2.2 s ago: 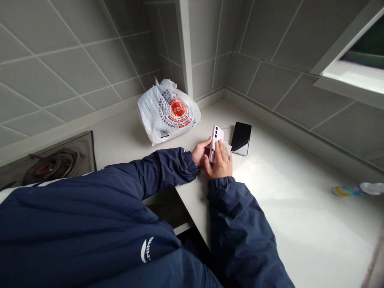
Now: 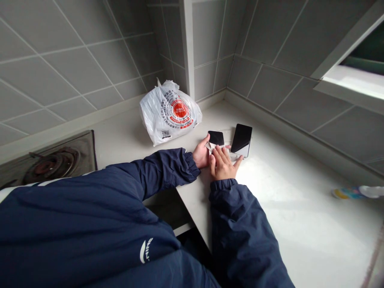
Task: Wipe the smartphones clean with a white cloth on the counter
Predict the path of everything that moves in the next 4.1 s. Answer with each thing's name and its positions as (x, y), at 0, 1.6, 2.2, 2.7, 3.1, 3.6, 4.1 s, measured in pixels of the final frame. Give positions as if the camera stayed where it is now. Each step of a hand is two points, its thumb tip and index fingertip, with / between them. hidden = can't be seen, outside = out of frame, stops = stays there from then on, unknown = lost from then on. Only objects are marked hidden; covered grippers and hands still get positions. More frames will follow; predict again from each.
lilac smartphone: (217, 144) (224, 143) (220, 152) (221, 152) (223, 144) (217, 144) (216, 146)
white cloth: (220, 150) (223, 148) (234, 141) (230, 146) (224, 149) (224, 153) (226, 162)
left hand: (209, 136)/(230, 145) (209, 139)/(229, 142) (218, 145)/(231, 142) (214, 143)/(227, 140) (209, 139)/(226, 142) (206, 136)/(228, 147) (204, 134)/(225, 138)
right hand: (211, 156)/(211, 148) (206, 158)/(214, 142) (219, 154)/(231, 137) (213, 156)/(218, 140) (210, 157)/(212, 143) (204, 161)/(207, 149) (201, 168)/(212, 157)

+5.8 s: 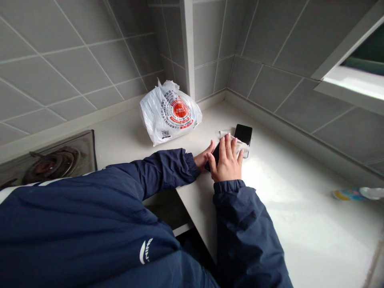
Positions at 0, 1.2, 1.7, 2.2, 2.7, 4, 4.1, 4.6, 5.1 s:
lilac smartphone: (218, 152) (218, 144) (223, 144) (221, 155) (220, 161) (219, 149) (219, 148) stops
white cloth: (234, 143) (222, 154) (221, 153) (230, 142) (233, 145) (232, 144) (229, 153) (224, 157) (222, 160)
left hand: (213, 140)/(228, 141) (205, 136)/(228, 152) (209, 141)/(228, 145) (219, 152)/(232, 150) (221, 152)/(229, 167) (212, 140)/(229, 147) (212, 139)/(228, 144) (205, 135)/(229, 152) (206, 136)/(228, 143)
right hand: (214, 154)/(222, 138) (202, 162)/(208, 149) (206, 155)/(213, 142) (215, 151)/(225, 137) (224, 147)/(232, 136) (218, 151)/(230, 143) (214, 153)/(226, 144) (198, 165)/(204, 149) (198, 174)/(209, 154)

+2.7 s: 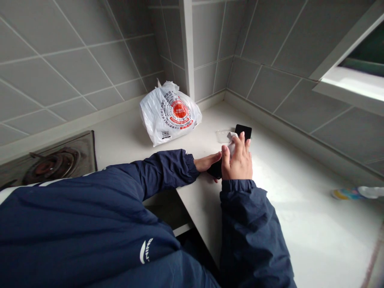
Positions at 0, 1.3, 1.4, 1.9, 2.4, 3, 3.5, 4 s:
lilac smartphone: (220, 162) (219, 149) (219, 149) (219, 146) stops
white cloth: (233, 145) (232, 145) (229, 154) (224, 157) (222, 160) (222, 155) stops
left hand: (221, 152)/(229, 167) (212, 141)/(229, 148) (212, 139)/(228, 144) (206, 136)/(229, 152) (206, 136)/(228, 143) stops
right hand: (224, 147)/(233, 136) (219, 151)/(231, 143) (214, 153)/(226, 144) (198, 165)/(204, 149) (198, 174)/(209, 155) (207, 165)/(207, 156) (210, 159)/(218, 153) (213, 161)/(214, 158)

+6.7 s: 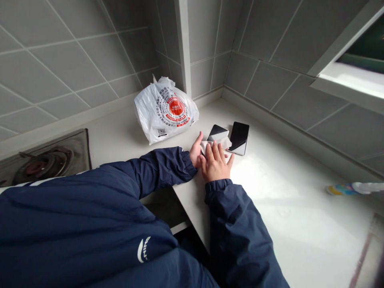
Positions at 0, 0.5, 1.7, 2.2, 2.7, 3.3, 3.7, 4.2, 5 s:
left hand: (203, 134)/(225, 144) (200, 134)/(222, 141) (209, 142)/(224, 144) (208, 141)/(222, 142) (208, 142)/(223, 147) (204, 138)/(219, 142) stops
right hand: (201, 156)/(206, 144) (203, 158)/(207, 145) (208, 163)/(209, 152) (206, 163)/(208, 152) (203, 163)/(206, 151) (202, 164)/(205, 151) (201, 165)/(202, 153) (201, 165)/(202, 153) (204, 164)/(205, 152)

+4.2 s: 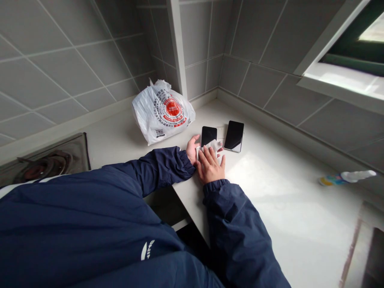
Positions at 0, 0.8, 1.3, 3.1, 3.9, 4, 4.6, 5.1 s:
lilac smartphone: (208, 140) (208, 141) (209, 140) (213, 141) (220, 148) (219, 147) (215, 144) (216, 150)
white cloth: (211, 148) (213, 147) (211, 149) (215, 149) (225, 148) (223, 149) (219, 143) (226, 139)
left hand: (201, 136)/(216, 139) (201, 136)/(215, 139) (202, 138)/(216, 139) (202, 138)/(224, 144) (213, 145)/(224, 143) (212, 142)/(225, 144) (205, 139)/(224, 142) (208, 144)/(225, 145)
right hand: (198, 162)/(199, 150) (201, 161)/(202, 150) (202, 160)/(205, 148) (204, 157)/(204, 149) (213, 153)/(220, 140) (211, 153)/(225, 140) (207, 156)/(211, 145) (209, 156)/(217, 141)

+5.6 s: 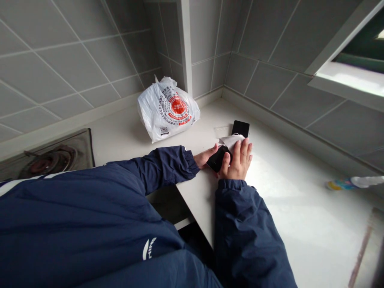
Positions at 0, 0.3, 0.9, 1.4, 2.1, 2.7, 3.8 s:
lilac smartphone: (223, 154) (221, 152) (221, 146) (225, 144) (223, 146) (219, 143) (224, 150)
white cloth: (233, 143) (232, 139) (228, 142) (225, 148) (234, 151) (222, 150) (230, 140)
left hand: (216, 146)/(232, 154) (216, 145)/(233, 147) (214, 144)/(228, 148) (223, 146)/(230, 150) (216, 140)/(226, 146) (208, 134)/(226, 138) (218, 144)/(234, 149)
right hand: (226, 155)/(240, 141) (215, 156)/(222, 141) (219, 156)/(221, 147) (218, 156)/(227, 144) (238, 153)/(236, 149) (206, 160)/(207, 149) (215, 152)/(230, 137)

